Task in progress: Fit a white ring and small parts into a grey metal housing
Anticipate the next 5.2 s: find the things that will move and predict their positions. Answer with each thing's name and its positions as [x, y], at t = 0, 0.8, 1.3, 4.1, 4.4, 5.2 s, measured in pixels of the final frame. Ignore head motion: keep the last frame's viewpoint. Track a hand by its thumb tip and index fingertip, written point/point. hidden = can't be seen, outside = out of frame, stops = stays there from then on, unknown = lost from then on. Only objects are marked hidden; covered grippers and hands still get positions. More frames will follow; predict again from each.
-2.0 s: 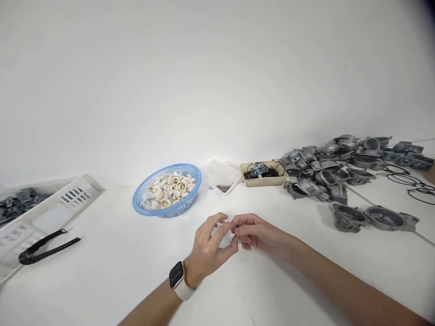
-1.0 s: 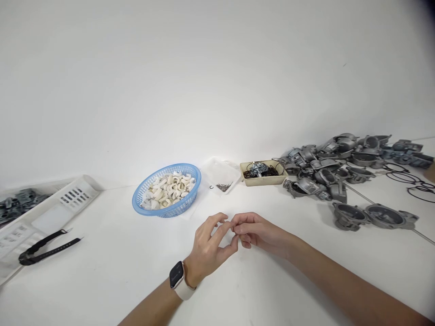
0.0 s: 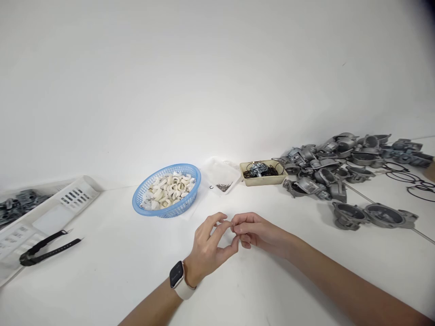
grey metal housing: hidden hidden hidden hidden [225, 237] [231, 246]
right hand: [233, 229]/[235, 232] [233, 231]/[236, 233] [234, 233]/[237, 233] [237, 223]/[240, 222] [238, 212]/[243, 212] [233, 212]/[238, 213]

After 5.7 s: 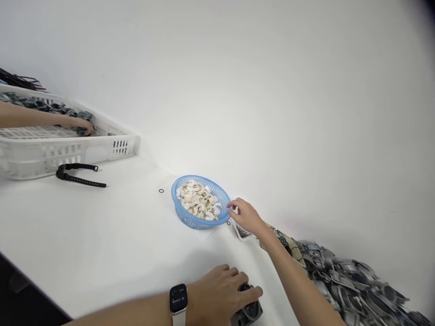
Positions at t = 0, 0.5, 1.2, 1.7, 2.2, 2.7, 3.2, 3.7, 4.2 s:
white plastic ring: hidden hidden hidden [217, 206] [257, 288] [251, 300] [251, 300] [247, 301] [247, 299]
left hand: outside/[260, 292] outside/[253, 289] outside/[251, 287] outside/[247, 280] [238, 273]/[244, 279] [239, 272]/[249, 279] [238, 272]/[246, 277] [235, 273]/[241, 277] [235, 275]/[243, 275]
right hand: [231, 211]/[228, 209] [209, 215]/[209, 214] [207, 219]/[203, 211] [218, 205]/[215, 202] [261, 286]/[253, 287] [256, 308]/[246, 288] [258, 312]/[242, 292] [266, 307]/[247, 277] [243, 232]/[242, 230]

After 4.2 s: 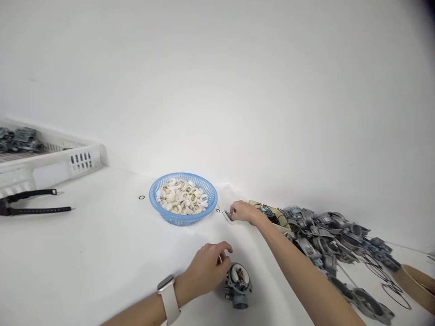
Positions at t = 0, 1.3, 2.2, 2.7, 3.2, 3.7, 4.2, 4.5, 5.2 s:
left hand: [226, 257]/[233, 255] [240, 297]/[245, 271] [239, 287]/[243, 272] [238, 288]/[242, 273] [239, 285]/[244, 270] [240, 286]/[244, 269] [238, 298]/[243, 273] stops
right hand: [231, 215]/[231, 213] [235, 213]/[234, 214] [250, 267]/[248, 265] [247, 265]/[246, 266] [247, 265]/[247, 267] [251, 263]/[248, 274] [256, 297]/[248, 271] [253, 294]/[246, 272] [254, 293]/[246, 274]

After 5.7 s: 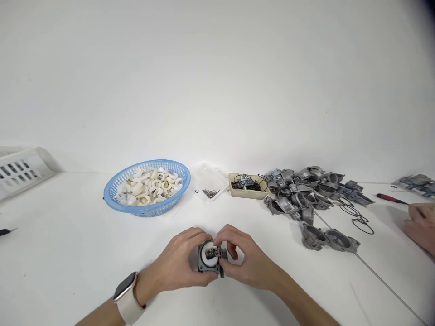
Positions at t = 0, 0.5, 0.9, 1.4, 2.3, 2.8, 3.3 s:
grey metal housing: [211, 257] [210, 257] [210, 258] [209, 257] [207, 266] [208, 245] [256, 236]
white plastic ring: [210, 254] [209, 254] [210, 255] [210, 254] [215, 249] [218, 227] [261, 226]
left hand: [210, 276]/[213, 250] [211, 274]/[213, 251] [212, 275]/[212, 252] [208, 257]/[210, 240] [195, 228]/[202, 227] stops
right hand: [226, 263]/[215, 250] [225, 261]/[214, 250] [226, 261]/[215, 251] [217, 280]/[208, 244] [219, 279]/[216, 244] [225, 257]/[217, 224] [274, 253]/[254, 222]

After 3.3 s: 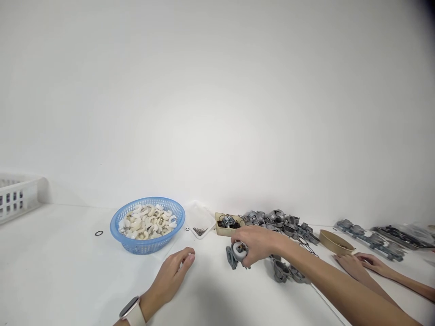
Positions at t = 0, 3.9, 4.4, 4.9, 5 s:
grey metal housing: [237, 254] [344, 284] stops

